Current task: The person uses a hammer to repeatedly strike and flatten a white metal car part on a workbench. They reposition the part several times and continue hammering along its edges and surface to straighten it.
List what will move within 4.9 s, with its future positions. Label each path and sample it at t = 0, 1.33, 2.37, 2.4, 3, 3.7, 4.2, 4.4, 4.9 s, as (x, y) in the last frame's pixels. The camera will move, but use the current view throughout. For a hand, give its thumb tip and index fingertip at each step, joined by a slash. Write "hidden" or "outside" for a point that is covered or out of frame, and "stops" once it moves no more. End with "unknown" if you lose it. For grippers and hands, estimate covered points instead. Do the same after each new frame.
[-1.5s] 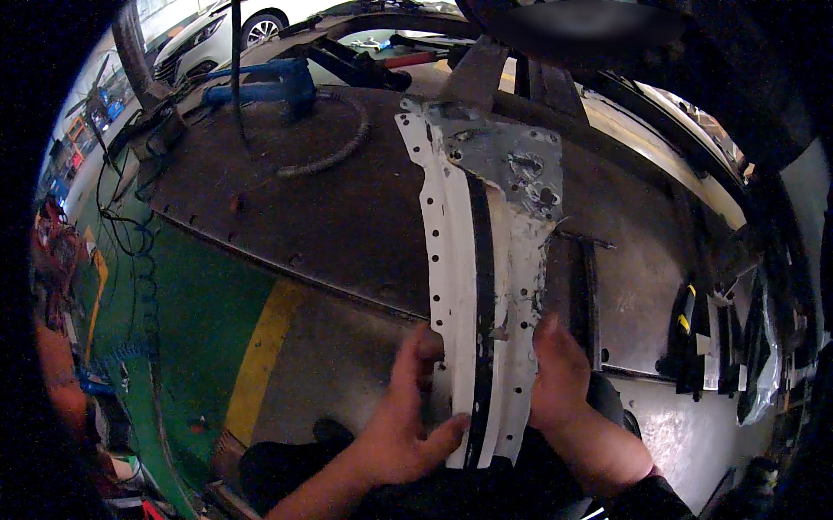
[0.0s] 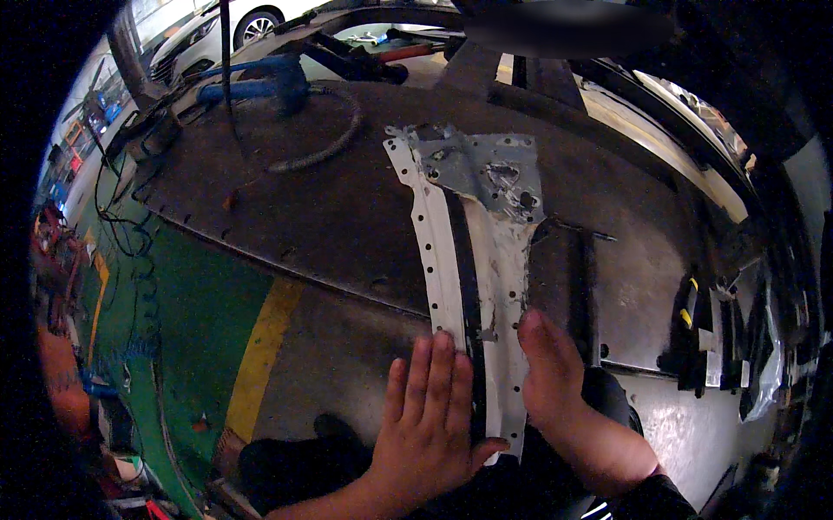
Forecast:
white metal car part: (471, 286) (449, 273) (451, 266) (452, 266) (454, 265) (455, 262) (444, 263) (451, 260) (445, 264)
dark-handled hammer: (591, 276) (600, 274) (528, 302) (525, 300) (548, 303) (575, 307) (502, 305) (571, 286) (506, 294)
left hand: (506, 442)/(455, 358) (439, 311)/(458, 324) (434, 308)/(456, 322) (434, 308)/(457, 321) (439, 302)/(455, 325) (437, 307)/(456, 316) (427, 304)/(449, 314) stops
right hand: (532, 316)/(500, 319) (598, 294)/(607, 280) (525, 354)/(534, 311) (525, 352)/(533, 310) (528, 358)/(538, 314) (542, 347)/(559, 302) (517, 343)/(524, 298) (536, 348)/(548, 310) (515, 336)/(525, 296)

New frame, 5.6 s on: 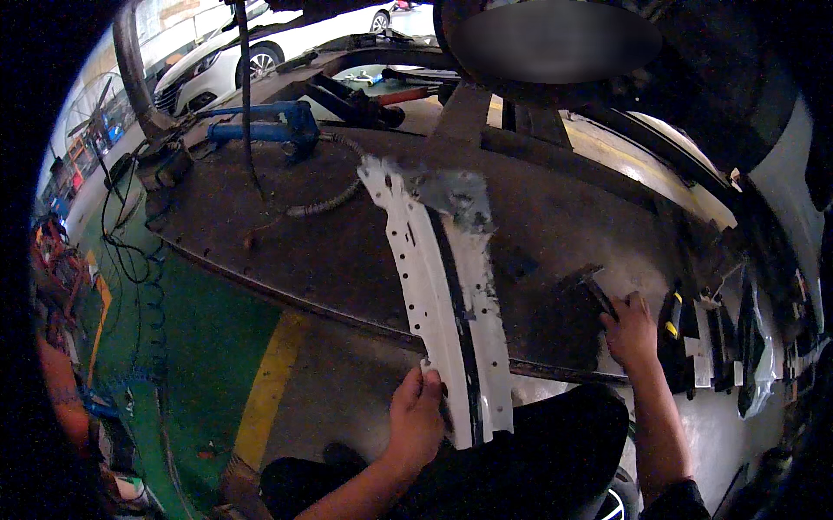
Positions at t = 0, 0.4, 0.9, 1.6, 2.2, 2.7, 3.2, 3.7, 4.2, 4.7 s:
white metal car part: (449, 296) (484, 270) (476, 294) (533, 284) (489, 307) (520, 294) (497, 301) (545, 286) (545, 280) (432, 317)
left hand: (429, 372)/(445, 369) (447, 384)/(451, 383) (466, 368)/(454, 363) (494, 412)/(463, 348) (509, 423)/(475, 345) (518, 471)/(496, 400) (531, 474)/(494, 397) (530, 488)/(510, 418) (513, 499)/(505, 435) (456, 422)/(441, 379)
right hand: (608, 313)/(617, 294) (528, 315)/(509, 315) (511, 341)/(495, 339) (564, 313)/(543, 309) (509, 355)/(499, 335) (554, 311)/(541, 301) (525, 347)/(520, 326) (588, 295)/(559, 291) (595, 279)/(563, 276) (459, 395)/(456, 355)

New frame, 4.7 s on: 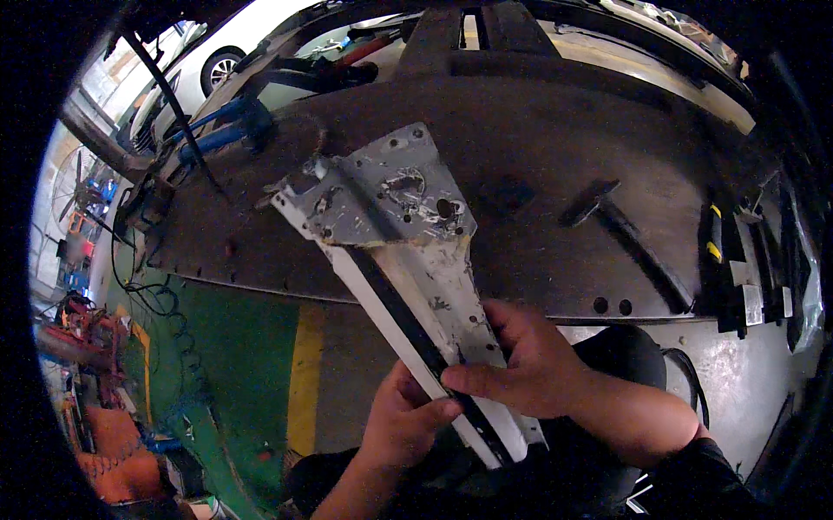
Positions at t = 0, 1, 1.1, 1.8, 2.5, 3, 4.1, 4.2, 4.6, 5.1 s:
white metal car part: (410, 286) (364, 324) (372, 326) (405, 289) (404, 282) (412, 293) (418, 289) (418, 289) (415, 285) (410, 285)
dark-handled hammer: (634, 242) (634, 242) (634, 242) (634, 242) (634, 242) (634, 242) (634, 242) (626, 230) (635, 227) (555, 251)
left hand: (457, 407)/(443, 353) (403, 379)/(390, 334) (400, 368)/(393, 328) (397, 292)/(414, 287) (401, 296)/(413, 306) (439, 343)/(445, 346) (406, 290)/(406, 283) (414, 291)/(407, 286) (413, 294)/(403, 290) (421, 294)/(418, 298)
right hand: (449, 380)/(445, 327) (457, 392)/(454, 340) (459, 381)/(463, 328) (515, 330)/(500, 286) (512, 312)/(500, 271) (525, 320)/(505, 291) (562, 242)/(570, 206) (610, 224)/(619, 194) (635, 246)/(649, 220) (560, 306)/(548, 253)

